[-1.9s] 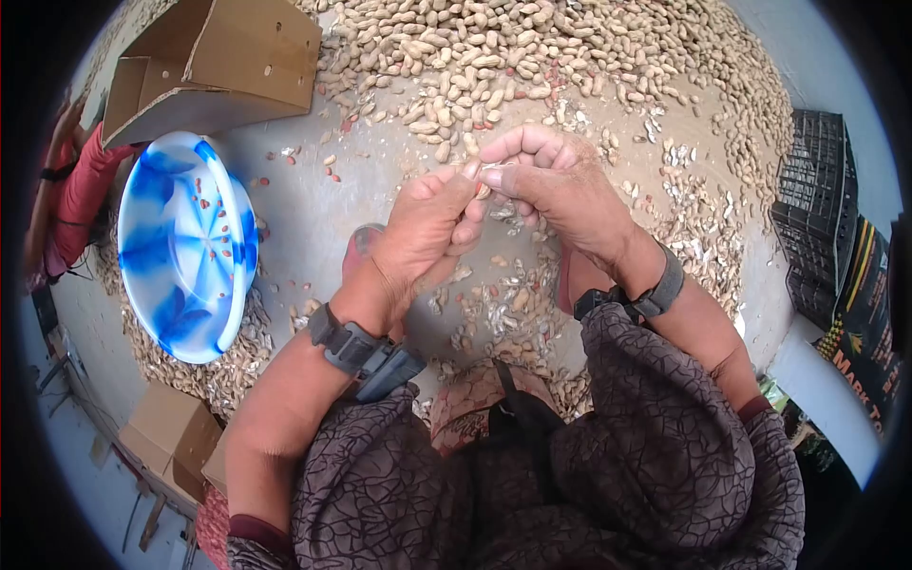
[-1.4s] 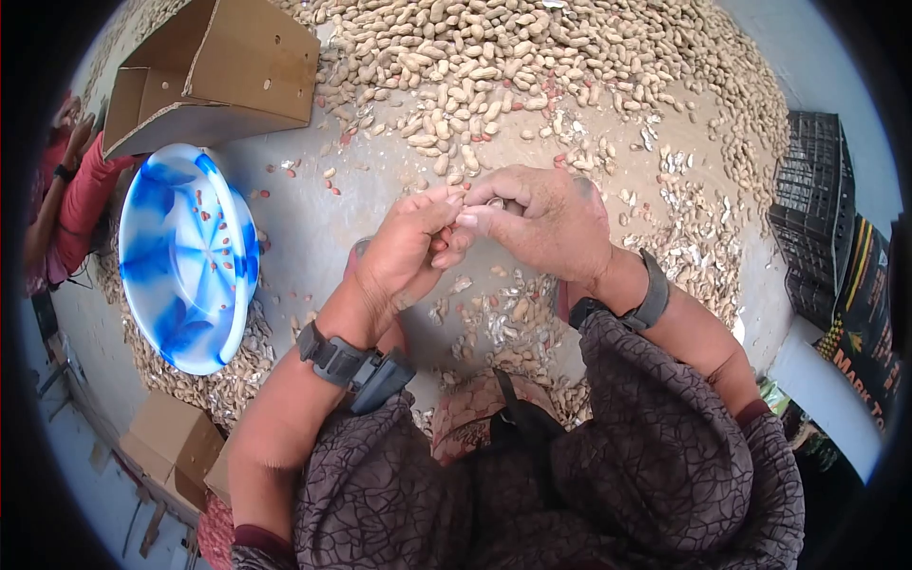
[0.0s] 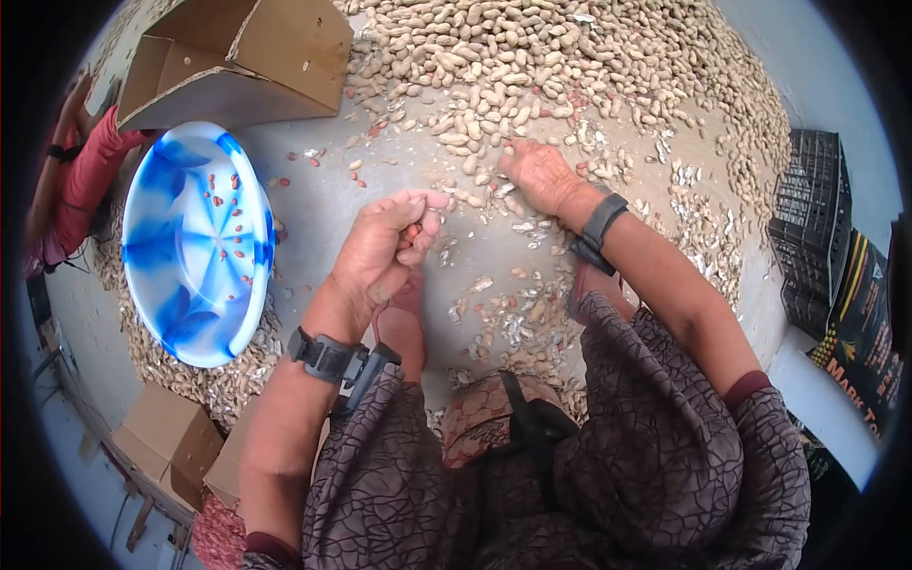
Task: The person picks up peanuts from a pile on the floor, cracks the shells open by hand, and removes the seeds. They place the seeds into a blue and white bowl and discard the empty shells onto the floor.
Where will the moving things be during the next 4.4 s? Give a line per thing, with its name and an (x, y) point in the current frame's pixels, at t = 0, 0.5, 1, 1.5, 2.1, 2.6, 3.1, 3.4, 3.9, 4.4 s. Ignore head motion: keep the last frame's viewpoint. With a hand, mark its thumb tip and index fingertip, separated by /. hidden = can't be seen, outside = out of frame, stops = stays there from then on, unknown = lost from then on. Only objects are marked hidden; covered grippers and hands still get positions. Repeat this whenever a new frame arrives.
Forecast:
peanut pod: (504, 188) (507, 173) (549, 134) hidden hidden hidden hidden hidden hidden outside
left hand: (422, 202)/(441, 202) (429, 197)/(450, 189) (518, 154)/(538, 97) (127, 235)/(177, 217) unknown
right hand: (517, 172)/(514, 166) (518, 168)/(512, 160) (631, 150)/(584, 130) unknown

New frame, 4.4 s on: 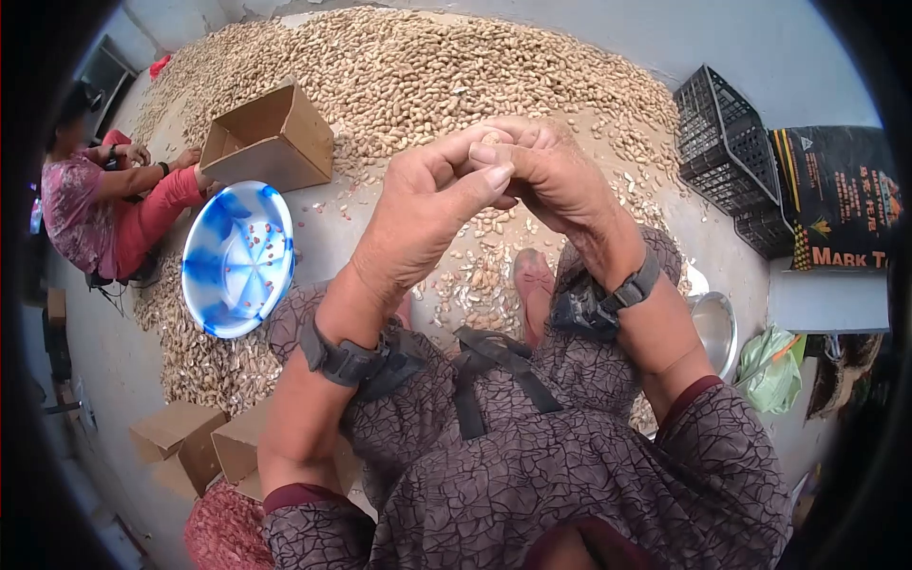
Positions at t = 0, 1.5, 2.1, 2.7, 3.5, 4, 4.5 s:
peanut pod: (489, 142) (487, 134) (478, 107) (465, 126) (504, 173) hidden hidden
left hand: (506, 171)/(525, 139) (493, 146)/(508, 134) (475, 113)/(493, 103) (447, 112)/(472, 120) (500, 163)/(496, 184) (458, 156)/(475, 150) (446, 142)/(461, 144)
right hand: (480, 144)/(465, 157) (471, 148)/(477, 156) (484, 96)/(480, 126) (469, 108)/(470, 128) (514, 154)/(516, 154) (502, 224)/(511, 222) (486, 206)/(500, 203)

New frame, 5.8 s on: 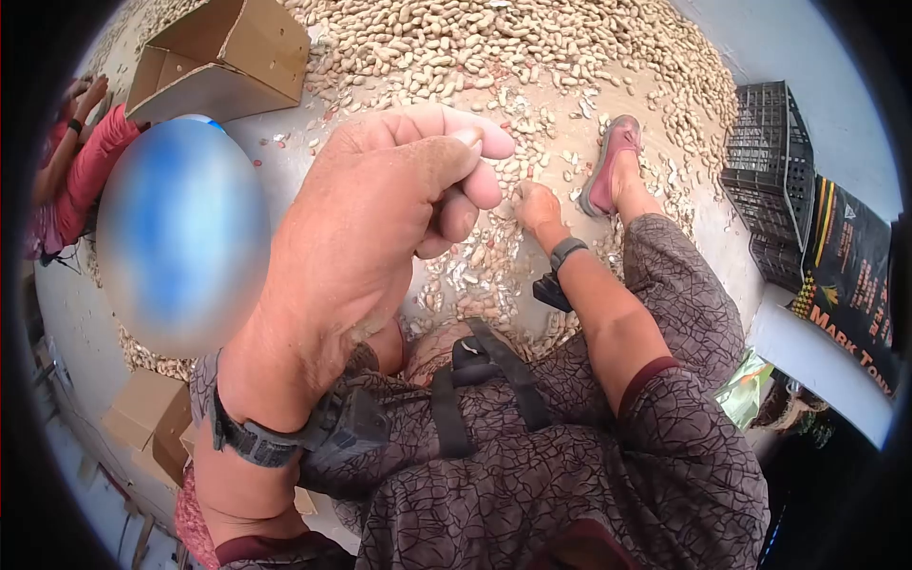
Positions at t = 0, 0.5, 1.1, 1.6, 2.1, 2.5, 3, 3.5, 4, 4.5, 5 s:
peanut pod: (516, 195) (509, 165) (570, 223) (622, 230) (631, 243) (630, 246) (599, 194) (603, 176) (559, 204) (583, 222) (587, 253)
left hand: (477, 139)/(504, 149) (463, 135)/(485, 150) (554, 219)/(567, 218) (610, 235)/(638, 215) (605, 278)/(627, 221) (633, 287)/(633, 257) (582, 172)/(603, 179) (602, 165)/(626, 169) (547, 150)/(583, 165) (585, 211)/(605, 165) (582, 238)/(602, 244)
right hand: (512, 202)/(521, 200) (512, 167)/(518, 166) (588, 262)/(576, 213) (626, 261)/(574, 219) (635, 274)/(584, 239) (634, 266)/(593, 241) (662, 240)/(634, 203) (631, 185)/(612, 211) (582, 207)/(573, 215) (627, 218)/(597, 218) (609, 240)/(599, 218)

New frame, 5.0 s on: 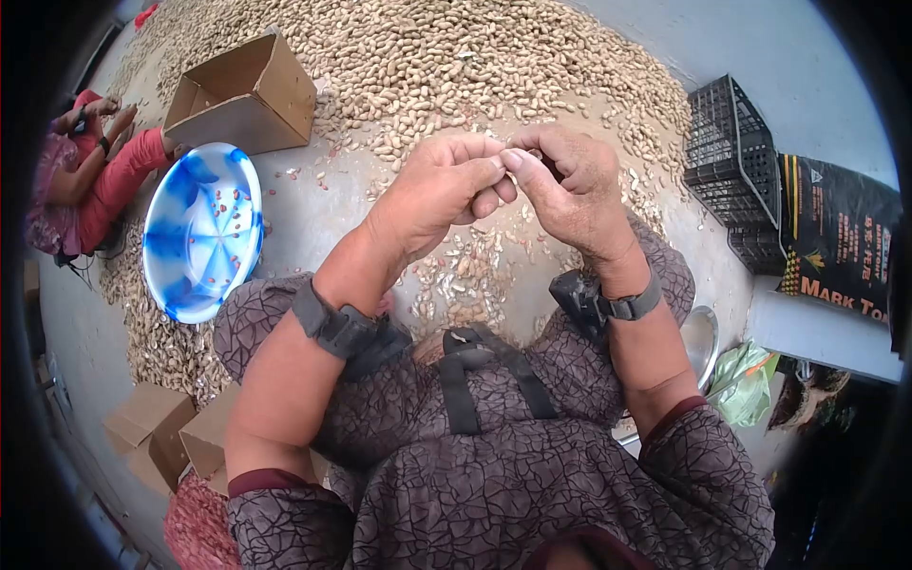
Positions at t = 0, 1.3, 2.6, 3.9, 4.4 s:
peanut pod: hidden hidden (489, 151) (512, 136) (523, 142)
left hand: (505, 163)/(522, 169) (421, 76)/(439, 82) (414, 96)/(435, 105) (503, 149)/(526, 132) (513, 152)/(546, 140)
right hand: (518, 155)/(511, 145) (499, 202)/(497, 183) (492, 145)/(489, 149) (523, 132)/(493, 127) (517, 146)/(487, 144)

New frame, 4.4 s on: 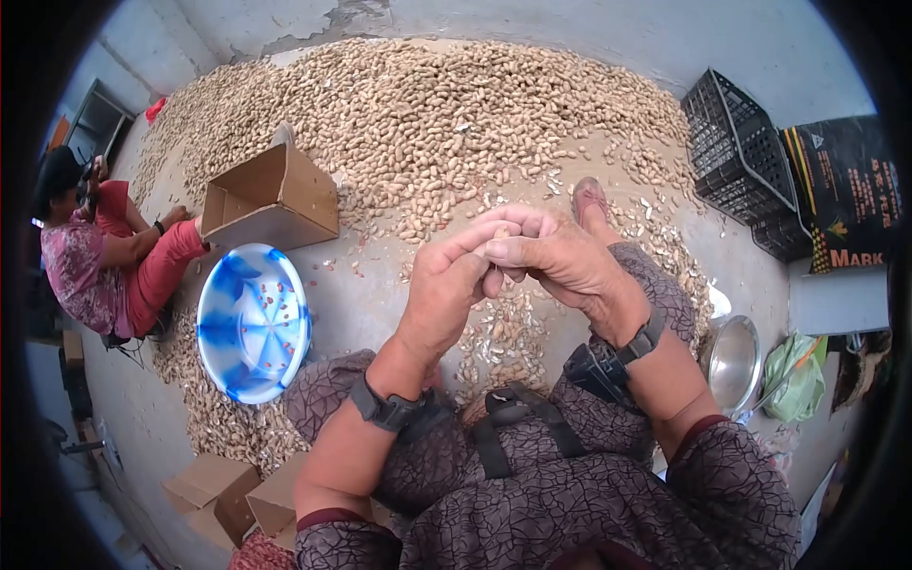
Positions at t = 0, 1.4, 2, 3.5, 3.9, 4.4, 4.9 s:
peanut pod: (502, 237) (514, 227) (510, 218) (497, 228) (504, 241) (497, 248) (489, 256)
left hand: (495, 248)/(523, 226) (521, 240)/(543, 237) (500, 230)/(520, 205) (494, 229)/(506, 213) (494, 240)/(509, 228) (487, 252)/(495, 249) (477, 252)/(491, 254)
right hand: (492, 246)/(473, 243) (511, 228)/(494, 232) (508, 224)/(497, 230) (514, 225)/(505, 235) (513, 238)/(505, 248) (497, 241)/(496, 251) (490, 255)/(490, 269)

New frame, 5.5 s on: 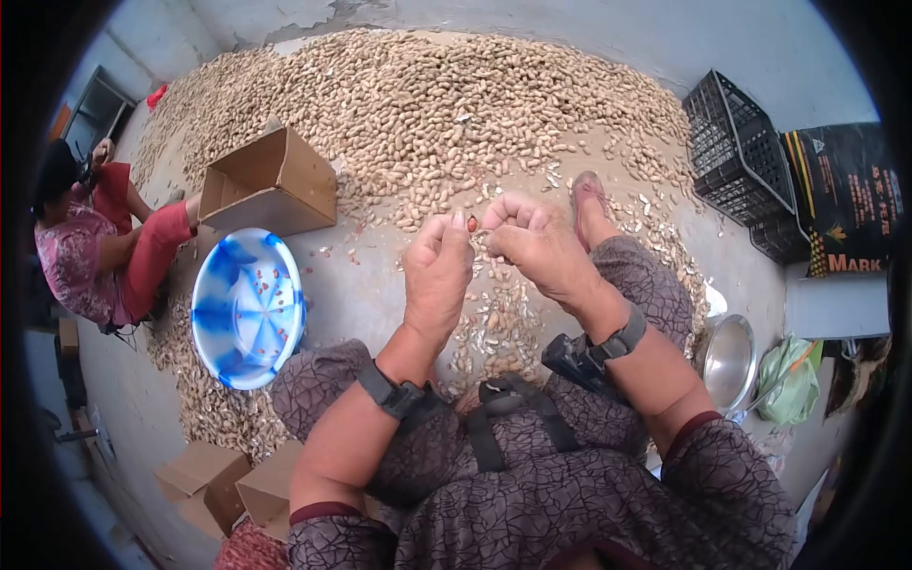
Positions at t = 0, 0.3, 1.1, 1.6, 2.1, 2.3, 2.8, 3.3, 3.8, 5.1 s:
left hand: (455, 219)/(475, 226) (456, 215)/(489, 228) (462, 219)/(488, 234) (440, 210)/(472, 216) (449, 219)/(472, 236) (440, 221)/(460, 221) (474, 237)/(479, 208) (477, 239)/(482, 238) (481, 234)/(486, 244) (464, 217)/(477, 235)

